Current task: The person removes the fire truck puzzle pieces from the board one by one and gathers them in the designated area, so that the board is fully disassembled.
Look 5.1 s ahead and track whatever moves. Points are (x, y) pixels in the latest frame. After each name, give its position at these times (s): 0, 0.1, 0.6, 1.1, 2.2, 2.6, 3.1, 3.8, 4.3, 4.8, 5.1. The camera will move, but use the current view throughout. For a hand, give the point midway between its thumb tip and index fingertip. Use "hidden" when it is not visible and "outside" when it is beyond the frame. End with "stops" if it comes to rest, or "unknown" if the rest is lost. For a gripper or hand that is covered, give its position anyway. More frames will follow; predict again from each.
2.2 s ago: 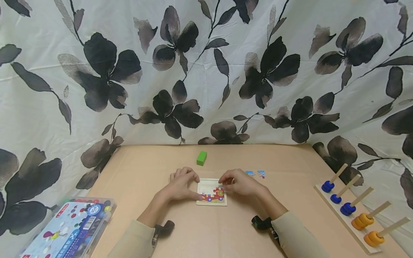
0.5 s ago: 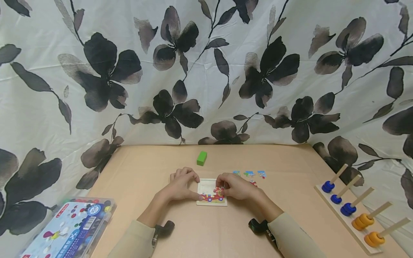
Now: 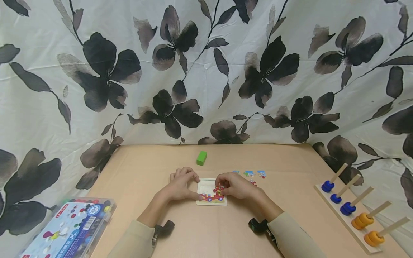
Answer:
red and yellow puzzle piece: (219, 191) (219, 191) (219, 191) (219, 190) (223, 185) (229, 181) (239, 179) (249, 178) (256, 178) (260, 180) (262, 182)
right hand: (217, 192) (217, 192) (217, 192) (217, 192) (222, 185) (228, 182) (238, 179) (249, 177) (255, 179) (260, 180) (262, 180)

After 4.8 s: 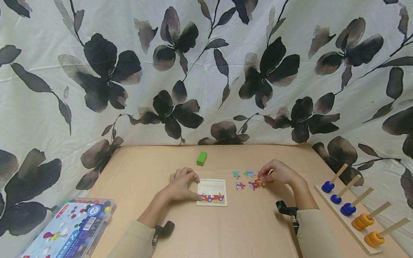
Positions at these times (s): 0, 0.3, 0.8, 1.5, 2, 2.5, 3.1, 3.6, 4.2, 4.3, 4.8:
right hand: (260, 180) (262, 181) (264, 182) (263, 183) (263, 183) (263, 183) (263, 182) (258, 176) (244, 174) (242, 174) (234, 178)

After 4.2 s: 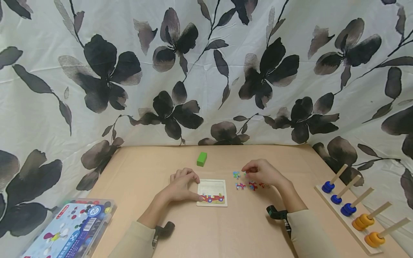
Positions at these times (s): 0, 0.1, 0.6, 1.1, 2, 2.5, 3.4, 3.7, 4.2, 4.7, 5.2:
right hand: (244, 174) (243, 175) (234, 178) (226, 183) (213, 189) (208, 192) (204, 199) (204, 199) (204, 199) (204, 199) (204, 196)

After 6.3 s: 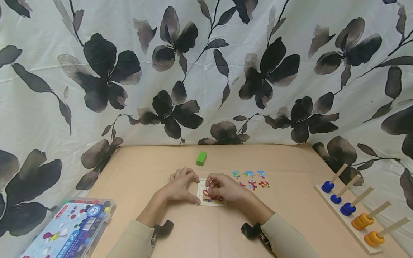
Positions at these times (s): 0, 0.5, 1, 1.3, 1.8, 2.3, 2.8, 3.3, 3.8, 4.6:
red and white corner puzzle piece: (207, 193) (214, 191) (220, 188) (224, 187) (231, 186) (236, 189) (240, 192) (241, 194) stops
right hand: (206, 191) (212, 190) (220, 187) (224, 185) (230, 185) (236, 187) (240, 190) (241, 192) stops

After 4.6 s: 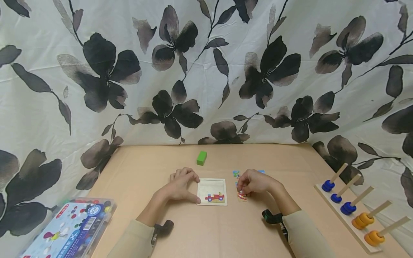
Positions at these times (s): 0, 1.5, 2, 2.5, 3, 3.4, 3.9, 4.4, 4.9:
right hand: (241, 194) (234, 187) (224, 184) (218, 188) (214, 191) (211, 195) (211, 198) stops

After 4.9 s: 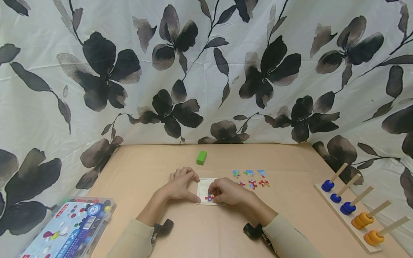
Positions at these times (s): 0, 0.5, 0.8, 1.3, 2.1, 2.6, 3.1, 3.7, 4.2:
red puzzle piece with blue wheel: (210, 198) (210, 198) (210, 198) (210, 197) (210, 196) (213, 193) (219, 190) (233, 185) (242, 187)
right hand: (210, 200) (210, 200) (210, 199) (209, 199) (209, 197) (213, 193) (219, 190) (233, 185) (242, 185)

